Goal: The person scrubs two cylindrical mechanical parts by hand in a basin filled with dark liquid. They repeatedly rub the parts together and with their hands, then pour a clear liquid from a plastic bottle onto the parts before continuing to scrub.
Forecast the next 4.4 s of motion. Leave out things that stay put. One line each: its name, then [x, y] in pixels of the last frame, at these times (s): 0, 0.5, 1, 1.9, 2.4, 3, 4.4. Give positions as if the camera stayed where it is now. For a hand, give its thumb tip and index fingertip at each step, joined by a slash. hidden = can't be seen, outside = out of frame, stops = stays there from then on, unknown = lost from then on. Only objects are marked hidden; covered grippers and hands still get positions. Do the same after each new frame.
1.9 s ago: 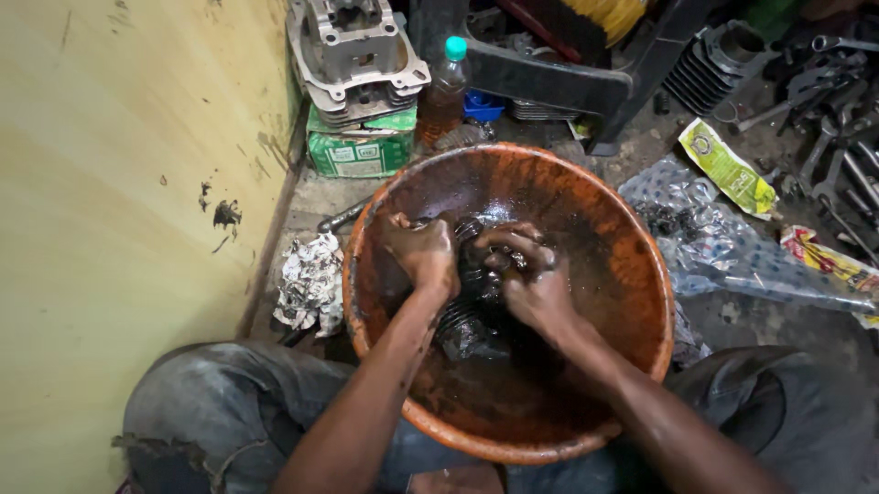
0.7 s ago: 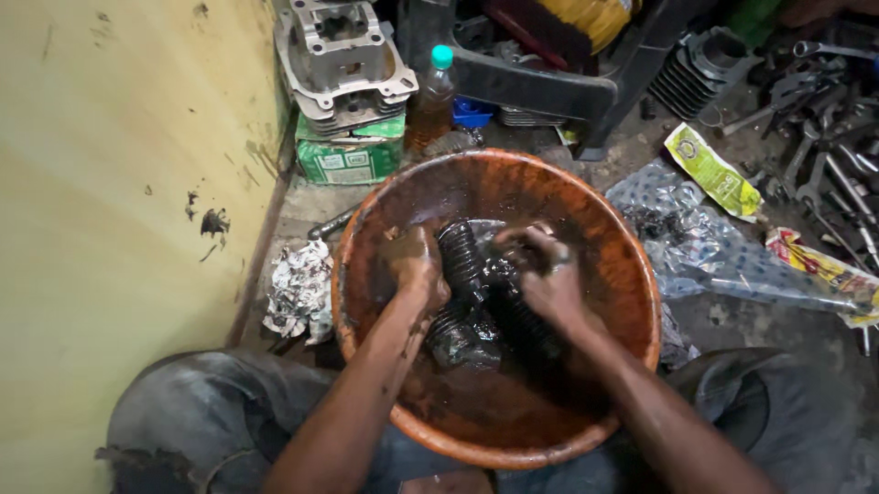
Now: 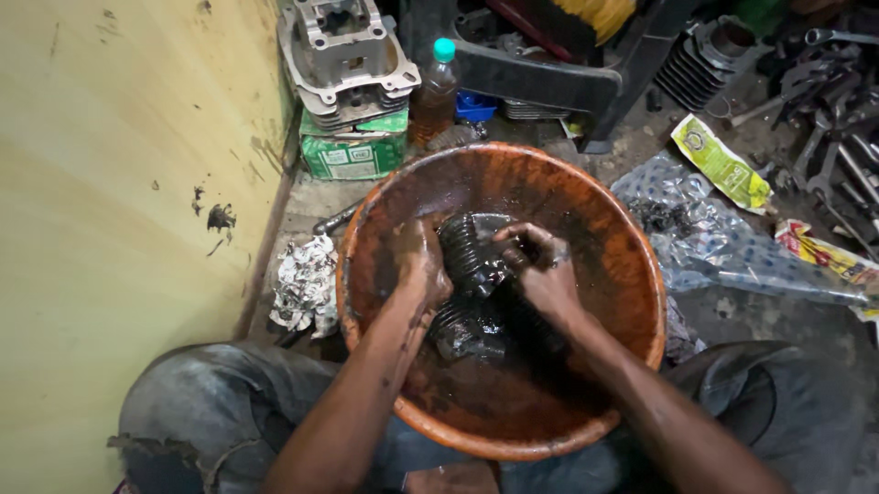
black ribbed rubber boot: [461, 251] [460, 253] [463, 254] [453, 234] [451, 233] [453, 228] [467, 244]
left hand: [439, 225]/[433, 221] [425, 222]/[415, 219] [438, 206]/[419, 197] [471, 212]/[402, 189] [464, 225]/[385, 211] [472, 203]/[394, 179] [468, 216]/[413, 207]
right hand: [503, 248]/[497, 240] [503, 267]/[483, 250] [512, 264]/[490, 247] [512, 247]/[510, 236] [506, 258]/[493, 242] [538, 251]/[541, 232] [513, 253]/[495, 240]

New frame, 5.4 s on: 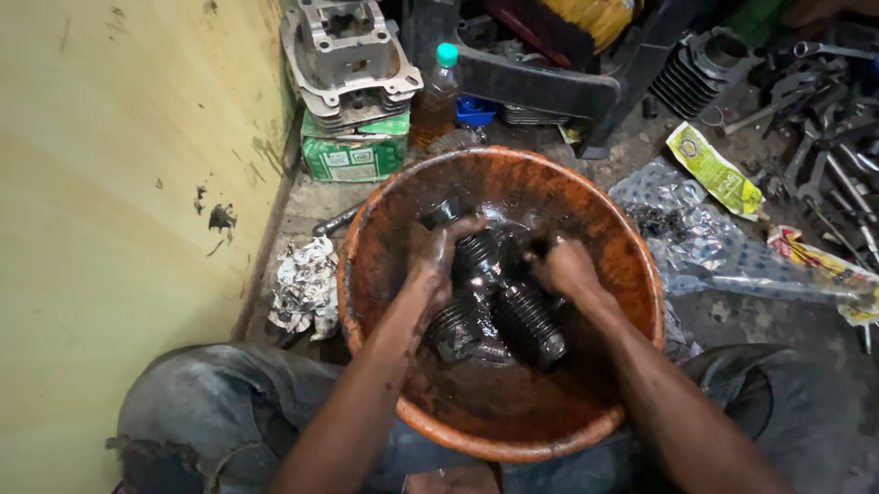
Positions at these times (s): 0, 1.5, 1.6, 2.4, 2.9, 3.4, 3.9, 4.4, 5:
black ribbed rubber boot: [467, 247] [467, 233] [467, 234] [465, 234] [473, 225] [469, 229] [466, 240] [464, 243] [455, 218]
left hand: [478, 225]/[446, 220] [467, 233]/[425, 206] [477, 229]/[428, 206] [484, 217]/[425, 193] [495, 219]/[436, 185] [474, 223]/[486, 207] [474, 211]/[475, 207] [470, 211]/[474, 215] [448, 175]/[445, 170]
right hand: [533, 256]/[525, 246] [524, 246]/[504, 231] [527, 245]/[511, 230] [521, 251]/[506, 231] [526, 250]/[518, 232] [546, 246]/[544, 228] [513, 244]/[504, 228] [518, 250]/[504, 229] [533, 175]/[525, 171]

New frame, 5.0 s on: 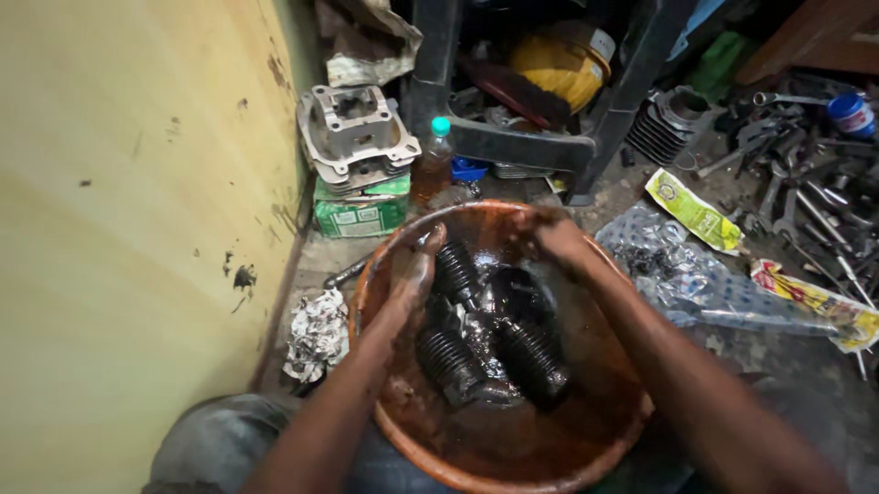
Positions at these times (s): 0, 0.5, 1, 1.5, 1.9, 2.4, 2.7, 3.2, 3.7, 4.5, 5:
black ribbed rubber boot: [452, 269] [419, 254] [416, 264] [453, 277] [466, 295] [460, 296] [460, 298] [472, 272] [476, 274] [460, 298] [461, 299]
plastic bottle with teal cap: [433, 165] [431, 150] [434, 154] [542, 176] [589, 198] [599, 194] [594, 206] [611, 196] [603, 206] [610, 202] [599, 204]
left hand: [444, 231]/[441, 227] [404, 216]/[411, 209] [409, 220]/[417, 214] [432, 241]/[449, 248] [456, 251]/[469, 271] [451, 250]/[467, 265] [460, 266]/[467, 262] [487, 291]/[457, 242] [478, 301]/[457, 242] [444, 249]/[467, 252] [435, 246]/[456, 261]
right hand: [521, 227]/[514, 223] [459, 117]/[436, 142] [445, 110]/[424, 131] [547, 195]/[533, 168] [624, 177]/[601, 172] [639, 165]/[622, 177] [639, 168]/[625, 183] [650, 160]/[636, 166] [639, 163]/[634, 179] [660, 160]/[647, 175] [642, 167]/[630, 177]

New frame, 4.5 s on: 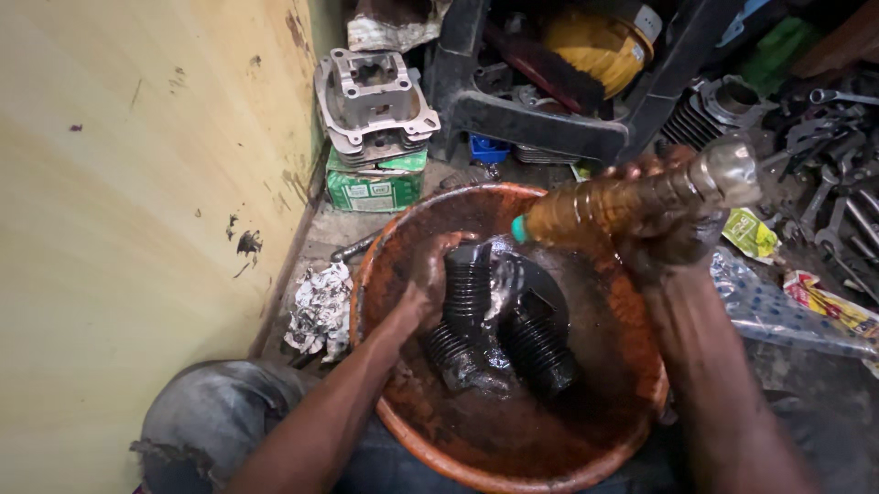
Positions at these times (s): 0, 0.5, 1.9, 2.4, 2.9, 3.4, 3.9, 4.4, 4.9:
black ribbed rubber boot: [467, 285] [468, 286] [463, 301] [468, 302] [474, 302] [463, 305] [482, 290] [490, 293] [492, 291]
left hand: [454, 234]/[477, 239] [446, 230]/[466, 247] [471, 259]/[475, 264] [490, 274]/[493, 255] [487, 262]/[476, 262] [481, 258]/[475, 266] [472, 237]/[477, 249] [485, 266]/[478, 252] [477, 249]/[482, 239]
right hand: [696, 157]/[679, 172] [674, 163]/[659, 173] [665, 161]/[649, 173] [671, 161]/[651, 171] [662, 177]/[649, 179] [646, 192]/[650, 188] [672, 174]/[653, 179] [686, 159]/[662, 166] [681, 166]/[662, 176]

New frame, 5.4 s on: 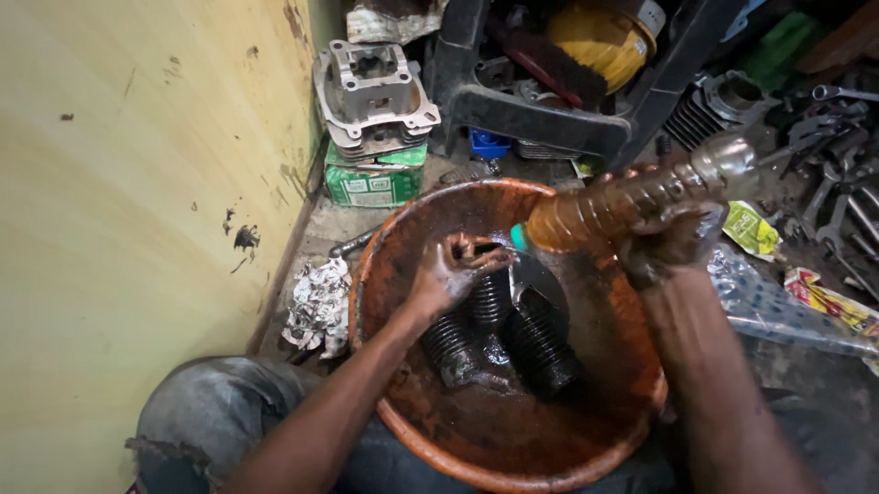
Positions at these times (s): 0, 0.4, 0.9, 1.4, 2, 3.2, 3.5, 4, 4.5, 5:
black ribbed rubber boot: [489, 288] [491, 287] [480, 254] [476, 266] [463, 255] [463, 252] [457, 251] [457, 253] [466, 258] [464, 263]
plastic bottle with teal cap: [635, 198] [643, 201] [635, 203] [641, 194] [645, 209] [638, 202] [628, 216] [629, 217] [638, 205] [621, 210]
left hand: [481, 263]/[476, 257] [460, 243]/[471, 255] [457, 225]/[483, 242] [482, 243]/[489, 246] [456, 217]/[475, 240] [456, 222]/[479, 242] [448, 221]/[464, 231] [443, 221]/[469, 237] [468, 233]/[478, 238] [481, 237]/[488, 244]
right hand: [701, 159]/[670, 171] [702, 155]/[677, 168] [682, 163]/[665, 176] [705, 155]/[684, 170] [712, 158]/[689, 172] [702, 170]/[680, 184] [693, 176]/[667, 186] [684, 177]/[662, 189] [682, 159]/[667, 180] [672, 167]/[652, 184]

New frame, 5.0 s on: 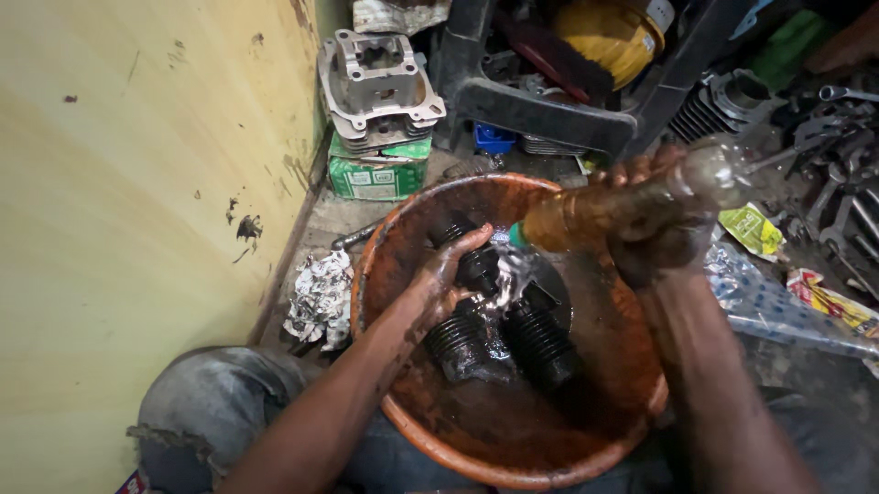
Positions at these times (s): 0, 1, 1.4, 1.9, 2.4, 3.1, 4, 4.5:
black ribbed rubber boot: [468, 254] [468, 257] [492, 256] [494, 257] [489, 252] [494, 252] [501, 268] [494, 263]
plastic bottle with teal cap: [630, 202] [635, 200] [652, 206] [656, 203] [642, 205] [642, 212] [645, 190] [643, 190]
left hand: [487, 227]/[493, 235] [482, 227]/[447, 210] [512, 288]/[490, 219] [507, 273]/[497, 222] [480, 269]/[507, 220] [518, 284]/[506, 222] [489, 284]/[502, 236] [481, 283]/[501, 234]
right hand: [684, 159]/[664, 176] [709, 165]/[677, 176] [710, 146]/[689, 171] [721, 150]/[692, 172] [687, 158]/[674, 175] [714, 165]/[684, 179] [695, 148]/[683, 170] [698, 147]/[680, 170]

